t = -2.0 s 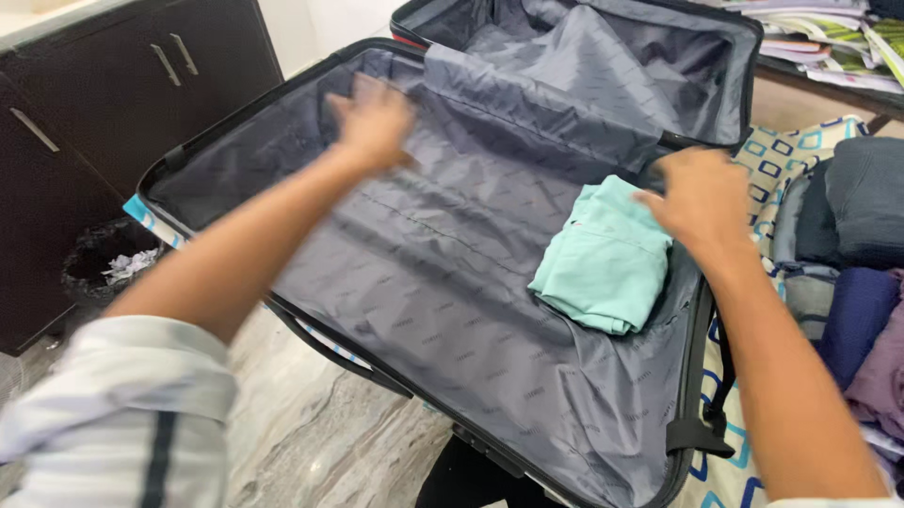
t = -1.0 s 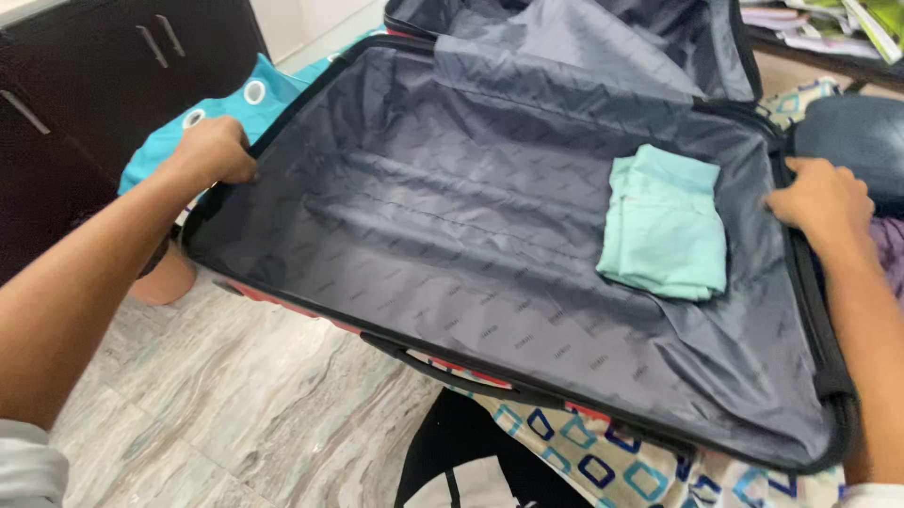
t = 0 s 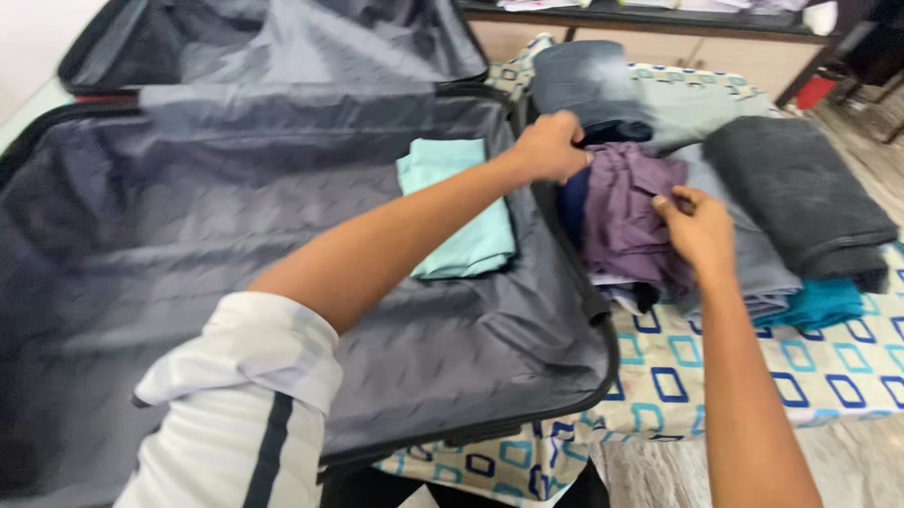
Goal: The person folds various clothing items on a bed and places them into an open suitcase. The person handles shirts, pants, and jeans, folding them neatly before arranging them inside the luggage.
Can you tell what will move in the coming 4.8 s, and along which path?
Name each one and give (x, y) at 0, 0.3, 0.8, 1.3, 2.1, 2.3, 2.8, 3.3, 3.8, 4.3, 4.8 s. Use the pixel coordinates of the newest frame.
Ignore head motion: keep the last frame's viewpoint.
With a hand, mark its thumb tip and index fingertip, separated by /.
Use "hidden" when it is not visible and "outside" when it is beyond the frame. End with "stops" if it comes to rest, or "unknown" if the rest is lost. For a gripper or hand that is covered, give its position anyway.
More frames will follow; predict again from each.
purple T-shirt: (631, 214) (650, 210) (676, 211) (704, 114) (305, 211) (309, 207) (327, 207) (340, 205) (342, 198) (335, 216) (332, 214)
left hand: (587, 157)/(575, 142) (641, 188)/(601, 168) (637, 203)/(601, 175) (645, 125)/(620, 78) (329, 216)/(289, 187) (330, 226)/(310, 174) (342, 207)/(309, 193) (349, 210)/(334, 187) (344, 187)/(324, 164) (328, 212)/(299, 187) (330, 230)/(321, 213)
right hand: (658, 202)/(679, 190) (647, 219)/(690, 203) (701, 206)/(723, 190) (727, 132)/(764, 72) (381, 210)/(365, 162) (373, 212)/(367, 182) (366, 226)/(349, 200) (387, 207)/(374, 187) (376, 259)/(360, 208) (337, 168)/(328, 164) (306, 162)/(295, 163)

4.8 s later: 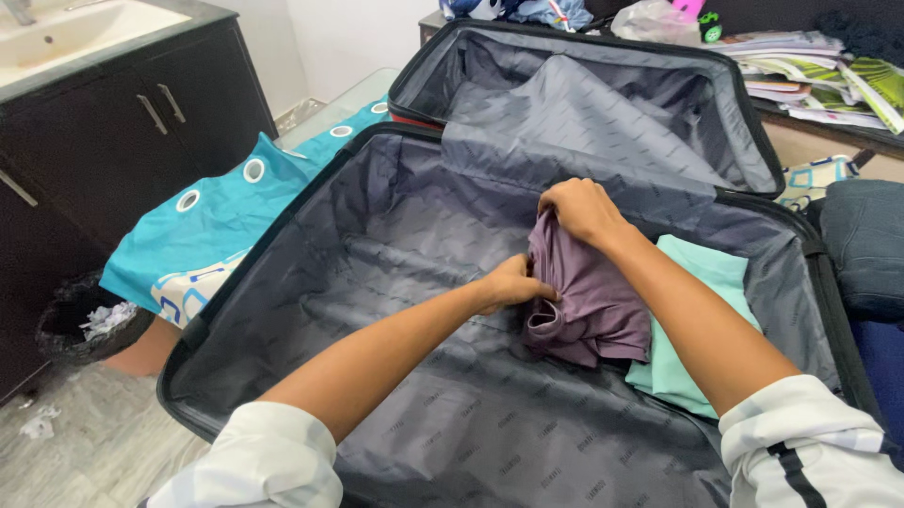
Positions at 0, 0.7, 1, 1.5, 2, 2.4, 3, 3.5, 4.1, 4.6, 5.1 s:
purple T-shirt: (582, 294) (572, 288) (575, 286) (568, 288) (587, 284) (583, 270) (586, 274) (573, 284) stops
navy blue T-shirt: (879, 360) (879, 360) (879, 360) (879, 360) (879, 360) (879, 360) (879, 360) (879, 360) outside (892, 416) outside
left hand: (557, 298)/(545, 270) (562, 328)/(519, 283) (534, 310)/(522, 310) (549, 321)/(523, 292) (559, 241)/(510, 227) (551, 231)/(518, 203) (545, 346)/(571, 261) (619, 343)/(635, 254) outside/(896, 299) outside/(855, 305) outside/(859, 313)
right hand: (554, 217)/(541, 212) (595, 353)/(601, 312) (621, 338)/(601, 320) (589, 341)/(577, 292) (604, 244)/(623, 212) (617, 237)/(629, 213) (597, 379)/(574, 311) (723, 375)/(709, 340) outside outside outside

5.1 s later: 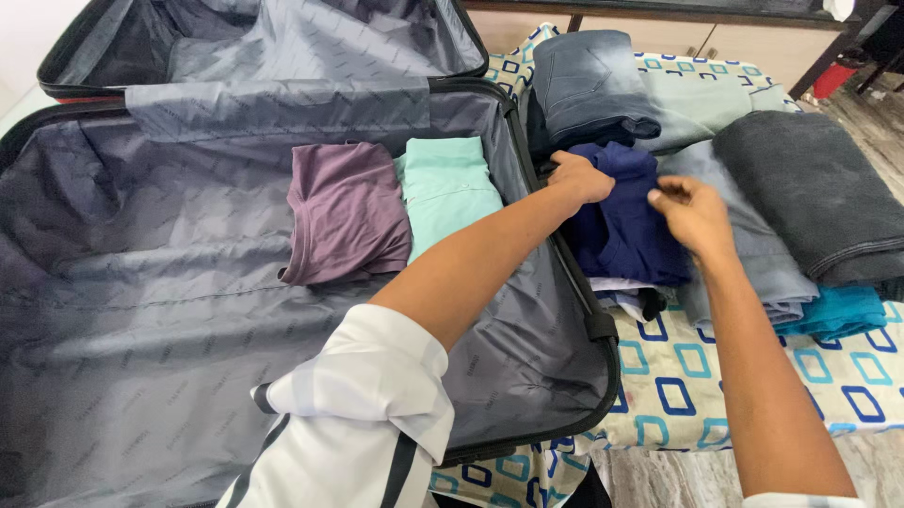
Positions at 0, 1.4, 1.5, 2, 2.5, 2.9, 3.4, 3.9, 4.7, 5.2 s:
navy blue T-shirt: (621, 214) (390, 115) (316, 145) (223, 197) (122, 227) (139, 229) (142, 242) (134, 234) (141, 227) (141, 227)
left hand: (614, 183)/(549, 160) (294, 39)/(287, 55) (213, 71)/(222, 90) (168, 223)/(146, 204) (36, 246)/outside (91, 242)/(88, 224) (94, 249)/(101, 228) (100, 247)/(86, 234) (492, 116)/(481, 122) (590, 220)/(580, 209)
right hand: (646, 196)/(648, 189) (393, 131)/outside (327, 167)/(301, 48) (221, 205)/(220, 144) (129, 235)/(121, 190) (89, 244)/(85, 213) (74, 243)/(99, 201) (150, 265)/(135, 243) (489, 180)/(498, 159) (634, 228)/(637, 223)

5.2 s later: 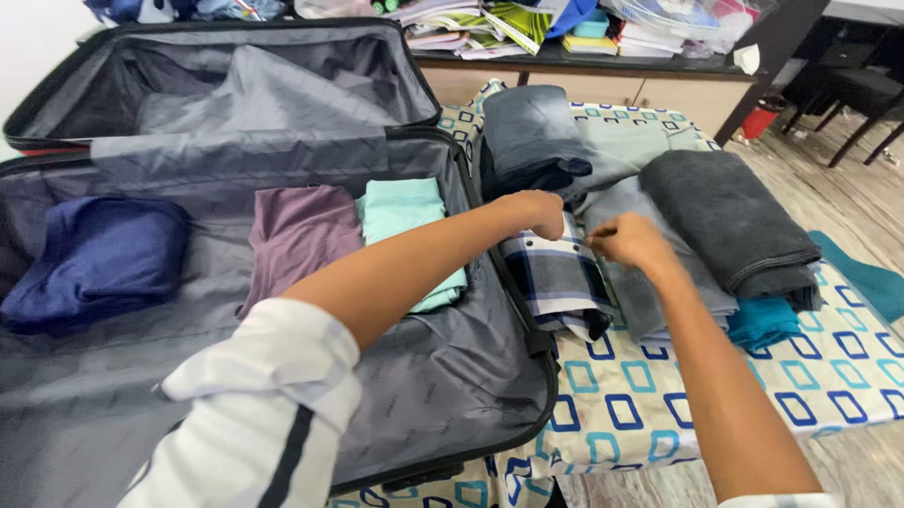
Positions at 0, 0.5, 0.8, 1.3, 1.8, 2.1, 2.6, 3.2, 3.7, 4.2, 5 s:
plaid shirt: (557, 275) (569, 267) (583, 267) (657, 200) (425, 148) (265, 168) (209, 258) (229, 266) (239, 259) (256, 233) (256, 233)
faded blue-grey jeans: (535, 134) (535, 134) (535, 134) (535, 134) (535, 134) (535, 134) (535, 134) (535, 134) (535, 134) (535, 134) (565, 128)
left hand: (547, 237)/(539, 228) (543, 259)/(538, 241) (564, 260)/(542, 241) (639, 172)/(582, 179) (434, 112)/(445, 113) (278, 175)/(308, 177) (223, 282)/(185, 260) (248, 325)/(217, 265) (243, 314)/(230, 257) (381, 189)/(388, 180) (572, 144)/(527, 149)
right hand: (587, 243)/(590, 238) (568, 254)/(577, 256) (597, 246)/(613, 234) (690, 175)/(706, 149) (486, 118)/(513, 42) (332, 144)/(330, 97) (249, 251)/(237, 218) (234, 265)/(246, 233) (251, 264)/(246, 242) (430, 181)/(416, 174) (600, 139)/(626, 135)

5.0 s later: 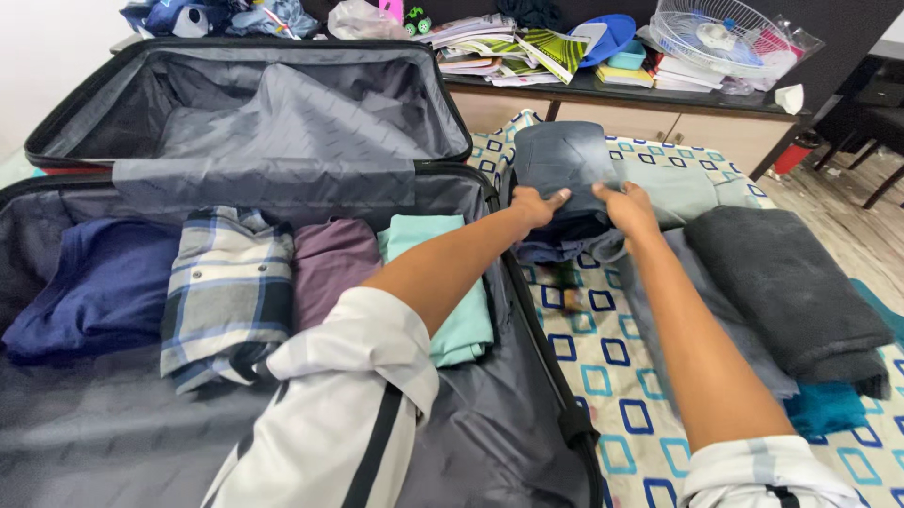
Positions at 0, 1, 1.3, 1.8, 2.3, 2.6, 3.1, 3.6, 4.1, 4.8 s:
faded blue-grey jeans: (562, 167) (607, 216) (617, 179) (455, 187) (222, 282) (123, 361) (131, 394) (131, 414) (120, 423) (83, 412)
left hand: (566, 192)/(518, 192) (599, 223)/(563, 192) (596, 183)/(565, 154) (324, 122)/(336, 120) outside outside outside (24, 494)/(17, 371) (36, 498)/(48, 387) (109, 444)/(128, 360)
right hand: (597, 191)/(625, 186) (639, 194)/(629, 200) (647, 162)/(638, 157) (436, 164)/(438, 143) (101, 279)/(128, 261) outside/(9, 332) outside/(46, 351) (7, 474)/(1, 405) (36, 504)/(12, 407) (180, 391)/(156, 350)

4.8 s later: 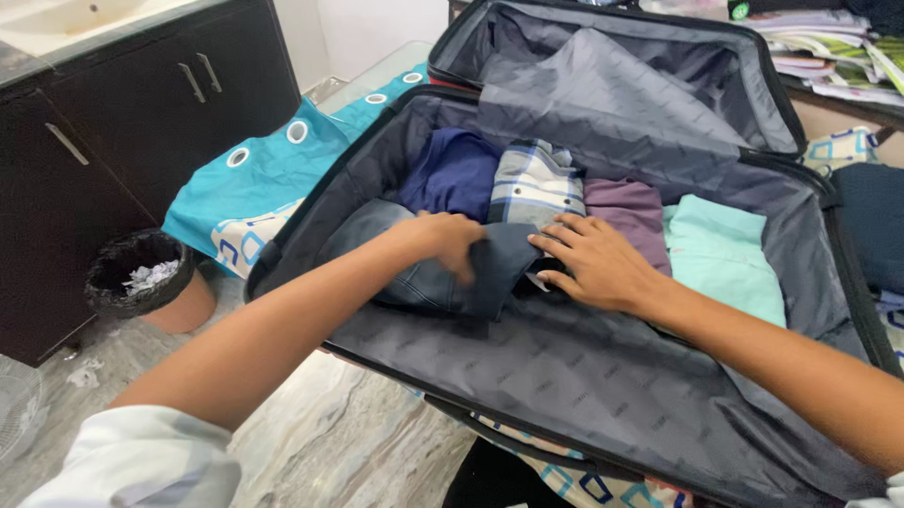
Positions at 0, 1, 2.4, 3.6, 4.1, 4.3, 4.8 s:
dark navy trousers: (873, 219) outside outside outside (849, 268) (696, 280) (569, 312)
left hand: (462, 291)/(477, 239) (890, 258)/(898, 233) outside outside (773, 236)/(773, 211) (650, 242)/(632, 211) (544, 257)/(531, 227)
right hand: (541, 277)/(533, 240) outside outside outside outside (881, 333)/outside (682, 351)/(708, 286)

